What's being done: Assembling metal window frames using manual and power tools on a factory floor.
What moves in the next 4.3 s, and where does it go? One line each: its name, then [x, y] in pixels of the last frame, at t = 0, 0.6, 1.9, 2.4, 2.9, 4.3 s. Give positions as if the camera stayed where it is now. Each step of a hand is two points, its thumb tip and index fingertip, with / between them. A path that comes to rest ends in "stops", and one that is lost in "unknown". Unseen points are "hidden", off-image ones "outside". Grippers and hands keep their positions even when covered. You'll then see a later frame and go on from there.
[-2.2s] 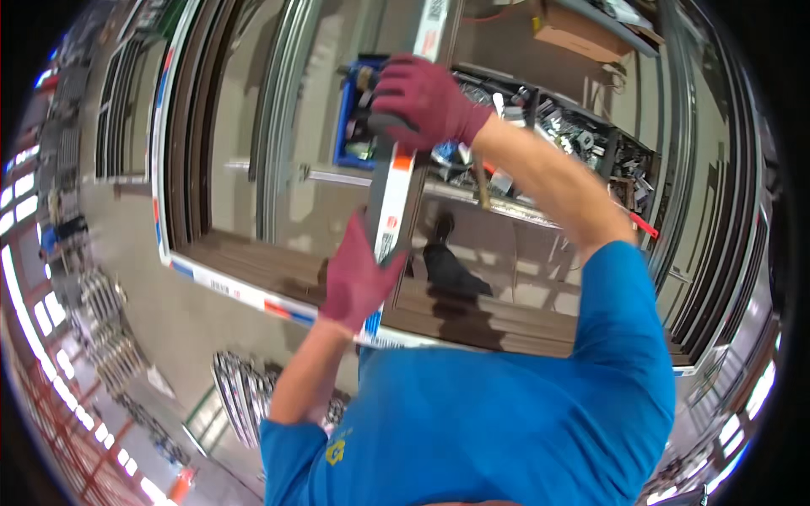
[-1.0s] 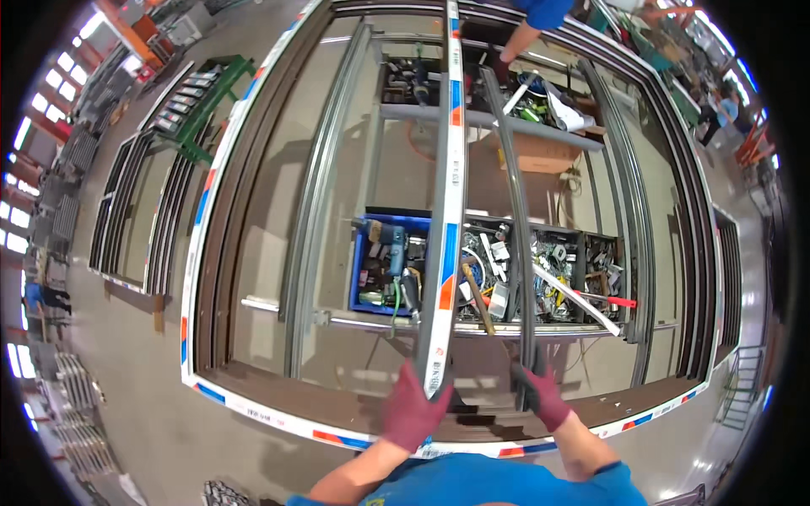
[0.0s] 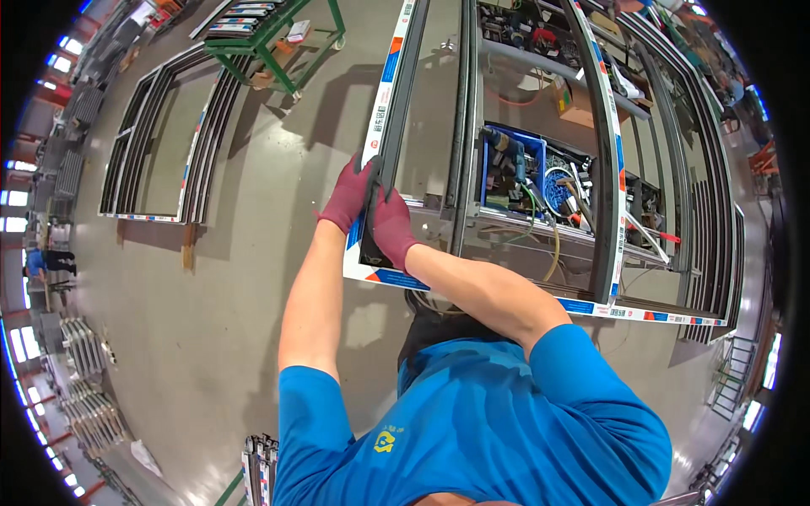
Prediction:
long gray metal strip: [402, 89] [398, 100] [376, 72] [397, 158] [429, 17] [429, 17]
wooden-handled hammer: [573, 210] [573, 210] [568, 186] [572, 170] [283, 106] outside
small metal profile block: hidden hidden hidden hidden [318, 150] outside
left hand: [375, 159]/[375, 151] [397, 170]/[383, 159] [351, 196]/[327, 178] [381, 148]/[381, 149] [263, 172]/[273, 132] outside
right hand: [377, 185]/[375, 193] [359, 217]/[376, 213] [563, 204]/[580, 207] [568, 180]/[582, 192] [311, 173]/[345, 154] outside

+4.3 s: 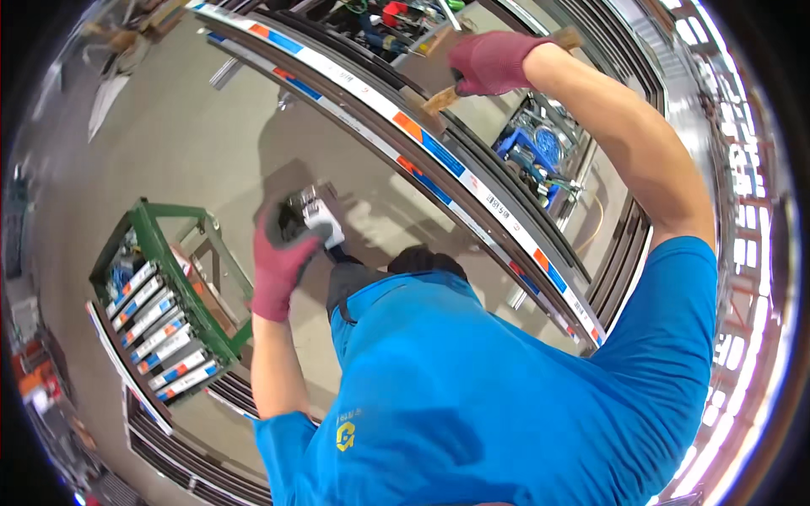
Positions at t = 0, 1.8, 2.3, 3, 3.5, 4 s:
wooden-handled hammer: [500, 71] [461, 168] [470, 138] [511, 128] [482, 144] [500, 135]
small metal profile block: [316, 215] [421, 148] [418, 153] [420, 151] [420, 151] [424, 138]
left hand: [324, 230]/[304, 193] [414, 161]/[417, 135] [406, 166]/[412, 133] [408, 162]/[415, 133] [412, 162]/[419, 134] [430, 144]/[414, 136]
right hand: [464, 87]/[466, 74] [477, 203]/[473, 203] [472, 167]/[466, 163] [508, 142]/[504, 147] [498, 150]/[497, 156] [500, 156]/[500, 157]

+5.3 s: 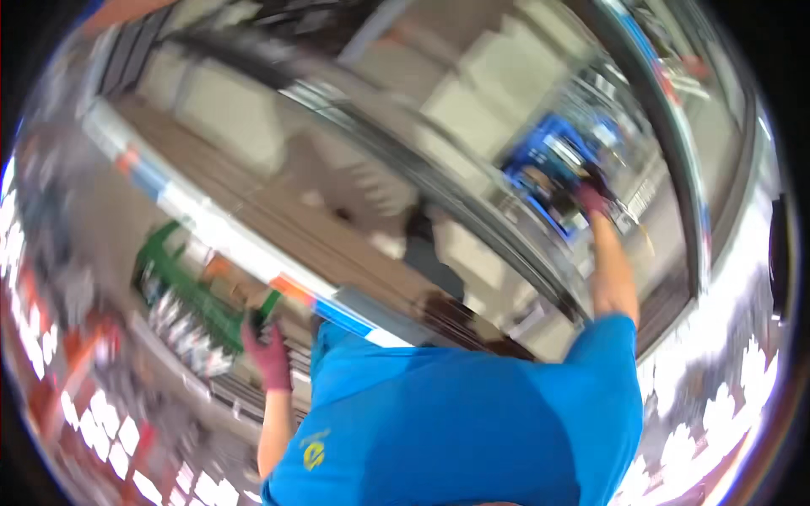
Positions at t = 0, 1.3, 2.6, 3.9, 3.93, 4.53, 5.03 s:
blue drill with yellow tape: [557, 171] [564, 222] [455, 210] [444, 213] [445, 213] [473, 191] [452, 201]
left hand: [273, 313]/[258, 300] [218, 172]/[176, 161] [203, 161]/[174, 157] [213, 157]/[178, 155] [214, 156]/[178, 154] [212, 158]/[174, 151] [206, 164]/[172, 157]
right hand: [586, 198]/[586, 192] [605, 259]/[591, 233] [526, 214]/[496, 163] [516, 214]/[481, 166] [516, 214]/[480, 166] [551, 190]/[531, 149] [515, 197]/[499, 161]

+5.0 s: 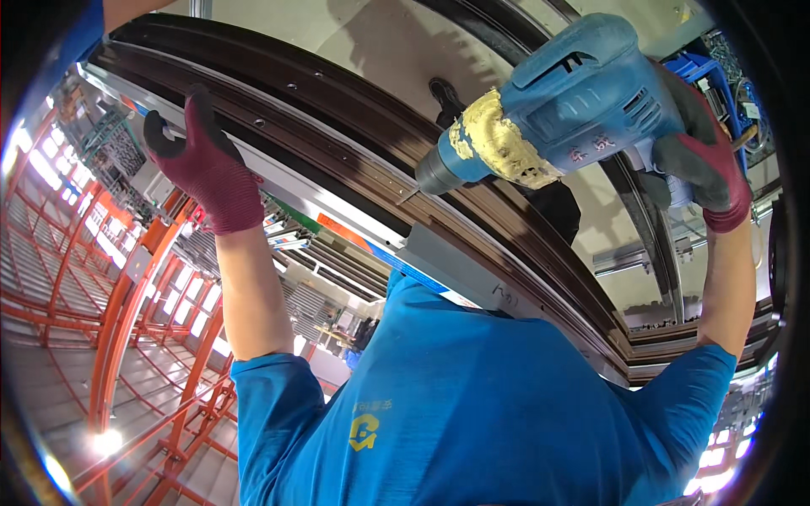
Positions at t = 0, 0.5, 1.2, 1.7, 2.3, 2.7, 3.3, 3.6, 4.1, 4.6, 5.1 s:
blue drill with yellow tape: [570, 111] [558, 109] [536, 109] [538, 112] [549, 111] [720, 159] [681, 108] [684, 161] stops
short aluminum crossbar with white film: hidden hidden hidden hidden hidden hidden [238, 254] [238, 254] [238, 254] [243, 226] [259, 210]
left hand: [193, 101]/[156, 108] [193, 98]/[156, 108] [201, 95]/[163, 97] [201, 90]/[166, 95] [208, 87]/[168, 93] [191, 111]/[166, 107] outside [323, 474]/[318, 470] [233, 266]/[220, 262] [251, 229]/[242, 229] [222, 247]/[208, 243]
right hand: [667, 140]/[636, 64] [660, 134]/[639, 61] [640, 130]/[610, 51] [638, 144]/[621, 64] [641, 145]/[613, 70] [725, 189]/[703, 164] [689, 146]/[694, 140] [726, 171]/[730, 165] [266, 225]/[257, 216] [258, 255]/[241, 249] [296, 249]/[284, 213]

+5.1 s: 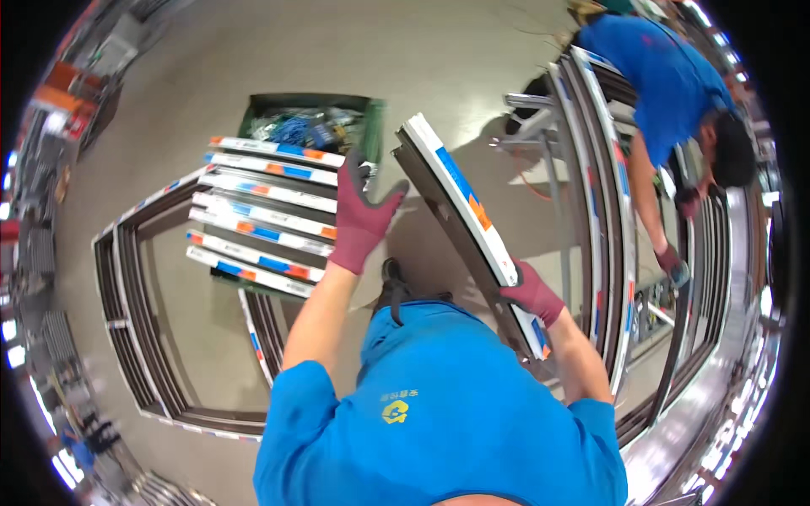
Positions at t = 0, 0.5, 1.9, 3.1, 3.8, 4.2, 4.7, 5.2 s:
short aluminum crossbar with white film: [471, 228] [531, 298] [559, 300] [538, 296] [564, 231] [572, 262] [568, 275] [570, 281]
left hand: [409, 190]/[369, 151] [511, 193]/[512, 196] [558, 230]/[566, 219] [501, 242]/[545, 236] [511, 205]/[533, 183] [492, 229]/[513, 208] [485, 256]/[502, 234] [509, 280]/[526, 253]
right hand: [495, 294]/[492, 257] [516, 367]/[540, 333] [530, 369]/[567, 356] [563, 360]/[571, 354] [590, 340]/[614, 313] [607, 303]/[611, 294] [603, 310]/[602, 309] [591, 330]/[587, 326]

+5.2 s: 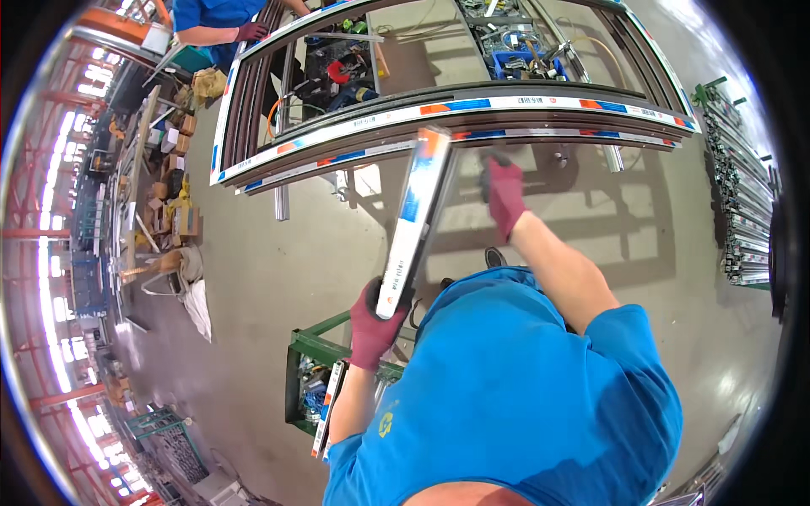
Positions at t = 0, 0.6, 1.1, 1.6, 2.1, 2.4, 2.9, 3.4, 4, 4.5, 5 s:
short aluminum crossbar with white film: [414, 221] [388, 217] [382, 208] [351, 225] [378, 154] [379, 133] [362, 95] [331, 88] [407, 47] stops
left hand: [404, 306]/[384, 279] [385, 292]/[364, 272] [367, 286]/[350, 269] [370, 230]/[362, 200] [282, 137]/[266, 119] [293, 95]/[292, 81] [293, 57]/[298, 53] [288, 54]/[285, 50] [351, 97]/[352, 99] [398, 92]/[401, 91] [406, 78]/[412, 86]
right hand: [486, 157]/[484, 158] [422, 134]/[408, 110] [395, 229]/[390, 217] [464, 237]/[443, 182] [479, 228]/[484, 185] [474, 213]/[471, 178] [430, 180]/[440, 153] [378, 155]/[397, 132] [401, 55]/[403, 63] [414, 70]/[411, 71] [399, 52]/[417, 74]

